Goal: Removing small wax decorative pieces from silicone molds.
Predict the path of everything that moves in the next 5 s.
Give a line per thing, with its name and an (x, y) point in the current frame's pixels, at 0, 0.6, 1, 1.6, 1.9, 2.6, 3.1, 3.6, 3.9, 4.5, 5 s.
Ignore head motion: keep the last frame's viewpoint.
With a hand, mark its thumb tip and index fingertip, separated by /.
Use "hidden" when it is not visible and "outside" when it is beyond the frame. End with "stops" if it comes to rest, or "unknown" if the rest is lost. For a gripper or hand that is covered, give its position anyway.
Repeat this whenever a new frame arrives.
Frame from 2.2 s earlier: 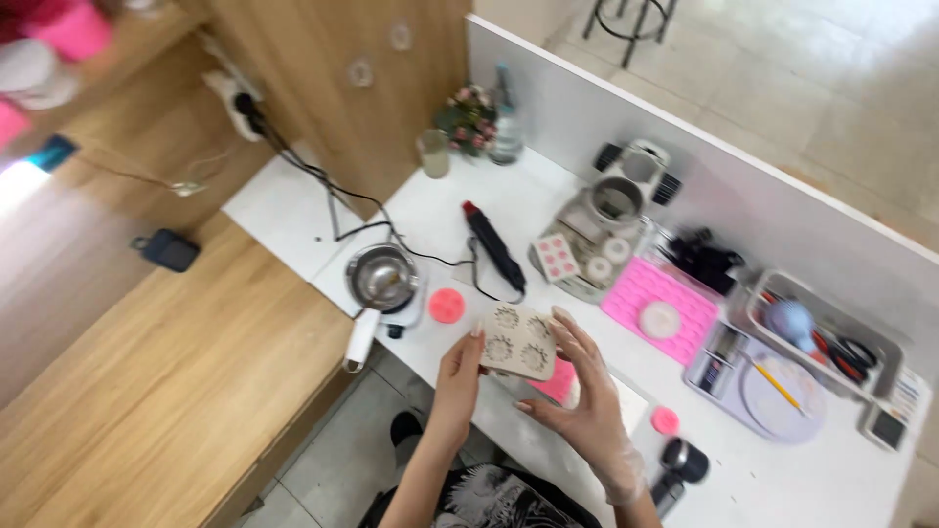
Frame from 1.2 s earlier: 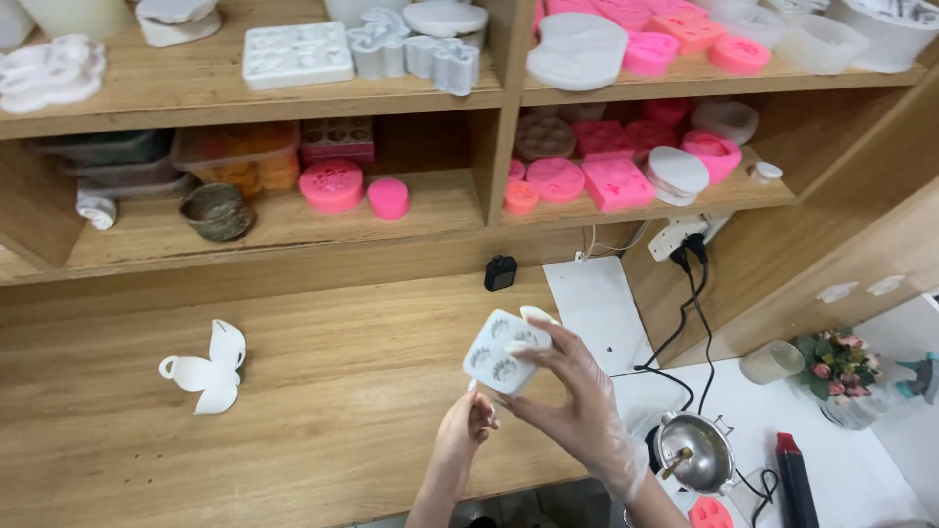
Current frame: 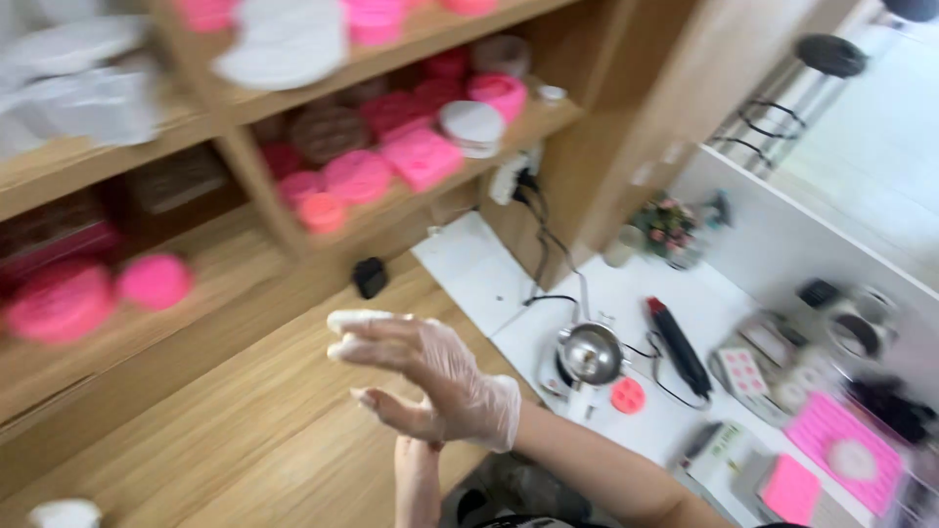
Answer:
taupe rectangular silicone mold: (772, 346) (772, 346) (772, 346) (772, 346) (772, 346) (727, 286) (737, 271) (871, 376) outside outside outside
white hexagonal wax tablet: (741, 293) (741, 293) (741, 293) (741, 293) (741, 293) (730, 285) (735, 273) (854, 383) outside outside outside
left hand: (421, 409)/(435, 408) (607, 408)/(609, 437) outside outside (914, 341)/(882, 351) (721, 278)/(706, 266) (740, 256)/(725, 262) (862, 321)/(847, 336) outside outside outside
right hand: (361, 388)/(348, 340) (768, 463)/(767, 442) (925, 519)/(921, 495) (919, 514)/(921, 496) (889, 492)/(896, 475) (827, 447)/(842, 439) (796, 436)/(807, 439) outside/(918, 390) outside outside outside

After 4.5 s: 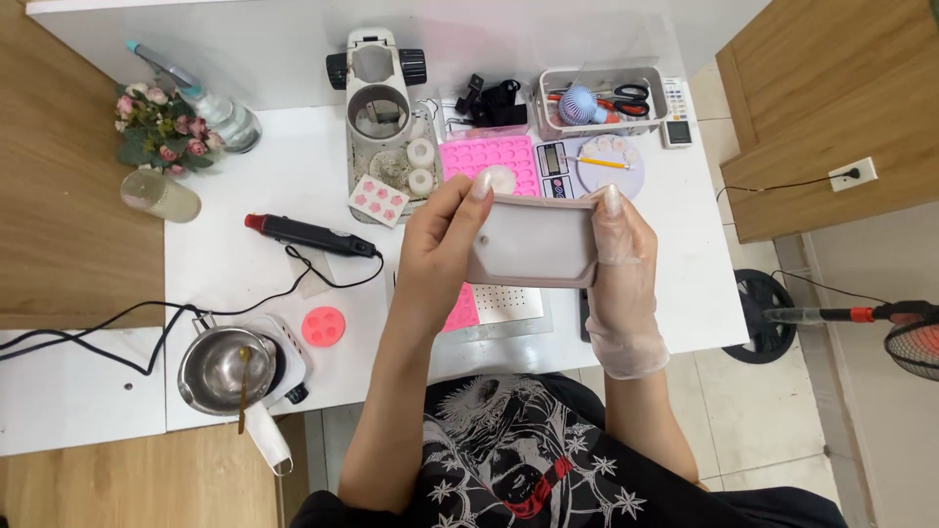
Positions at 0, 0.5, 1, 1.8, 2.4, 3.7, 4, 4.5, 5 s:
taupe rectangular silicone mold: (533, 242) (560, 244) (555, 223) (520, 239) (527, 282) (522, 283) (520, 273) stops
white hexagonal wax tablet: (533, 242) (548, 241) (548, 233) (555, 346) (555, 346) (555, 346) (553, 338) stops
left hand: (484, 188)/(486, 222) (500, 193)/(522, 209) (488, 187)/(518, 181) (470, 202)/(509, 206) (485, 333)/(477, 338) (529, 336)/(485, 270) (526, 315)/(484, 259) (517, 314)/(481, 264) (514, 312)/(480, 265)
right hand: (614, 195)/(572, 215) (645, 194)/(596, 210) (627, 190)/(571, 187) (571, 204)/(540, 223) (565, 266)/(559, 290) (574, 335)/(583, 310) (561, 353)/(563, 310) stops

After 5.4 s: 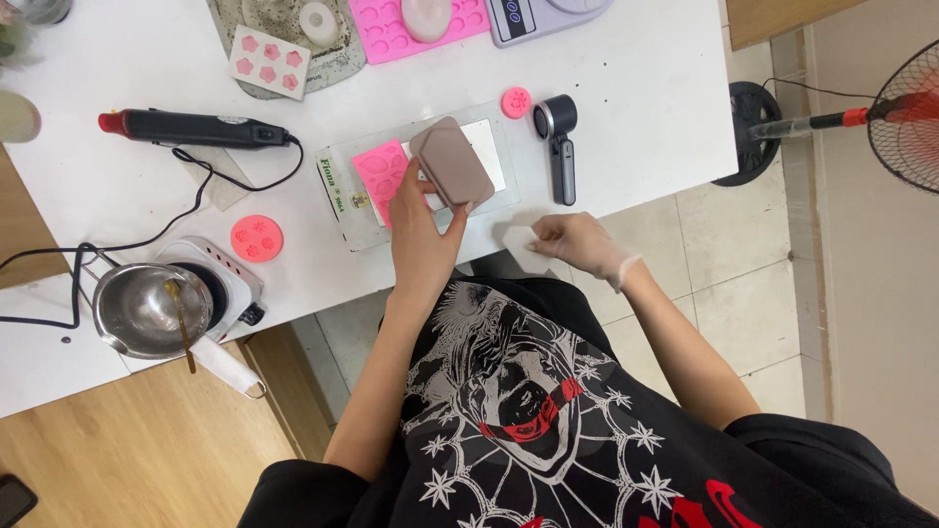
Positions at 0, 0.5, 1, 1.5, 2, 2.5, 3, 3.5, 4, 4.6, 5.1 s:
taupe rectangular silicone mold: (452, 164) (437, 197) stops
white hexagonal wax tablet: (527, 246) (510, 197) (459, 207) (480, 228) (472, 231) (473, 223) (492, 219) (497, 223) (652, 170) (620, 191) (477, 196)
left hand: (464, 209)/(412, 158) (491, 223)/(464, 173) (428, 203)/(471, 177) (453, 220)/(493, 211) (444, 219)/(478, 218) (459, 218)/(485, 224) (463, 215)/(511, 203) (509, 227)/(486, 170) (448, 219)/(452, 176) (467, 232)/(467, 198) (404, 231)/(395, 209)
right hand: (531, 247)/(537, 237) (527, 202)/(527, 194) (483, 270)/(492, 153) (477, 282)/(469, 145) (480, 302)/(463, 157) (474, 300)/(464, 143) (510, 305)/(555, 109) (502, 295)/(482, 161) (757, 207)/(601, 112) (719, 224)/(573, 144) (488, 243)/(450, 145)

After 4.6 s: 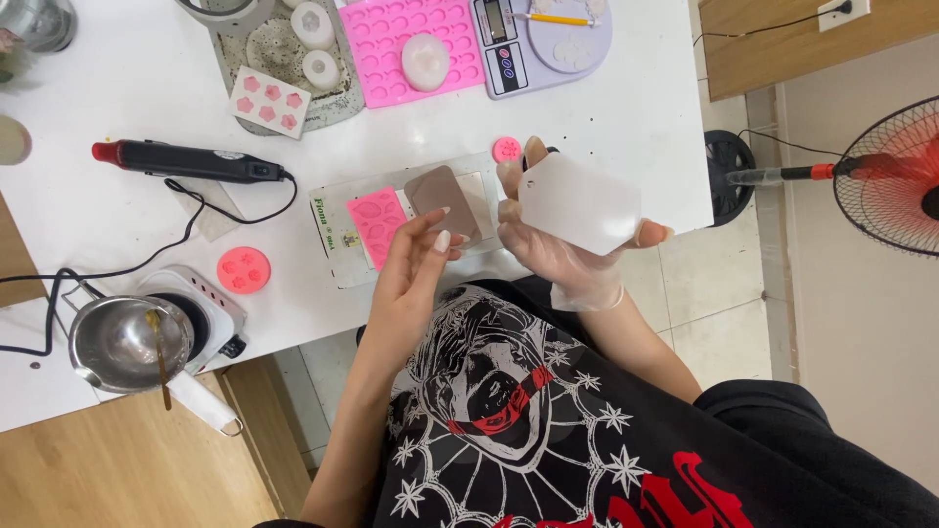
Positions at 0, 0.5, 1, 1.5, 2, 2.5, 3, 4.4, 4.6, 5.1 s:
white hexagonal wax tablet: (580, 202) (454, 212) (435, 212) (432, 214) (434, 212) (439, 210) (436, 215) (442, 219) (447, 217) (452, 213)
left hand: (442, 242)/(445, 212) (385, 242)/(377, 223) (376, 244)/(371, 226) (380, 242)/(374, 222) (415, 250)/(390, 221) (450, 258)/(400, 212) (453, 257)/(404, 208) (449, 260)/(400, 213) (444, 261)/(398, 214) (439, 264)/(405, 223)
right hand: (667, 234)/(539, 161) (464, 257)/(430, 164) (452, 256)/(408, 174) (449, 259)/(410, 176) (452, 256)/(415, 170) (462, 257)/(431, 163) (455, 252)/(414, 171) (455, 261)/(415, 172) (457, 260)/(420, 172) (463, 260)/(432, 170)

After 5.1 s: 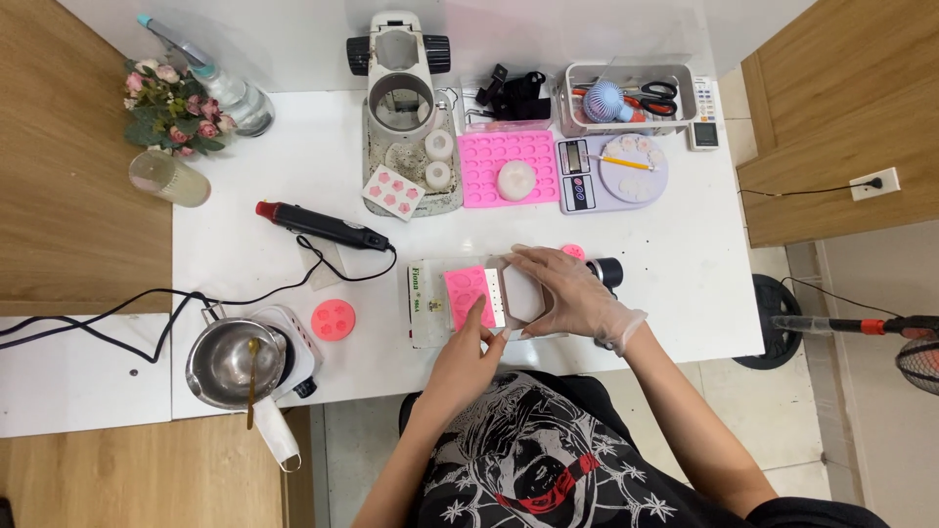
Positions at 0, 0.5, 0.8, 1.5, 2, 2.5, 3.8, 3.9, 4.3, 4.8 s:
white six-flower silicone mold: (393, 192) (393, 192) (393, 192) (390, 189) (379, 186) (413, 210) (566, 265) (567, 270) (537, 243) (531, 217)
small pink wax rose: hidden hidden hidden hidden hidden (413, 219) (519, 281) (522, 291) (521, 267) (516, 260)
left hand: (504, 336)/(477, 298) (374, 256)/(387, 267) (381, 196)/(362, 188) (364, 182)/(357, 194) (357, 181)/(358, 197) (380, 216)/(408, 237) (493, 247)/(495, 279) (508, 252)/(496, 283) (511, 236)/(518, 269) (493, 226)/(516, 249)
right hand: (526, 335)/(512, 256) (537, 292)/(548, 235) (563, 279)/(578, 232) (594, 273)/(601, 242) (595, 273)/(599, 245) (467, 283)/(468, 233) (560, 247)/(555, 220) (565, 248)/(556, 222) (583, 216)/(599, 169) (510, 348)/(544, 249)

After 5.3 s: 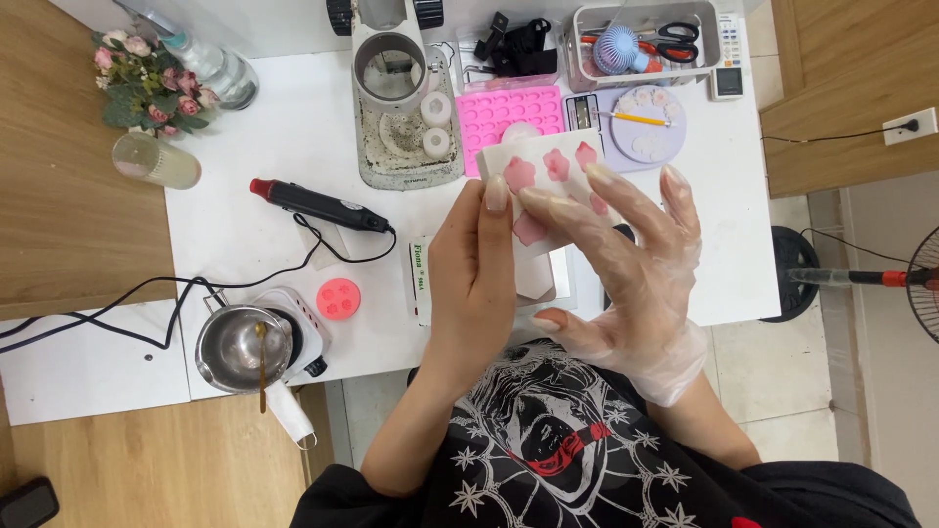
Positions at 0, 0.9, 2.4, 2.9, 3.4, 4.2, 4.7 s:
white six-flower silicone mold: (546, 188) (520, 196) (512, 198) (515, 194) (515, 178) (533, 175) (552, 176)
small pink wax rose: (528, 229) (525, 230) (539, 229) (539, 222) (534, 210) (554, 186) (565, 213)
left hand: (494, 191)/(518, 226) (484, 201)/(513, 213) (494, 215)/(519, 199) (497, 207)/(519, 206) (494, 202)/(515, 209) (468, 196)/(512, 189) (472, 210)/(514, 197)
right hand: (523, 313)/(547, 196) (529, 261)/(550, 192) (523, 235)/(549, 191) (527, 222)/(549, 184) (529, 210)/(548, 173) (560, 197)/(588, 158) (539, 242)/(594, 186)

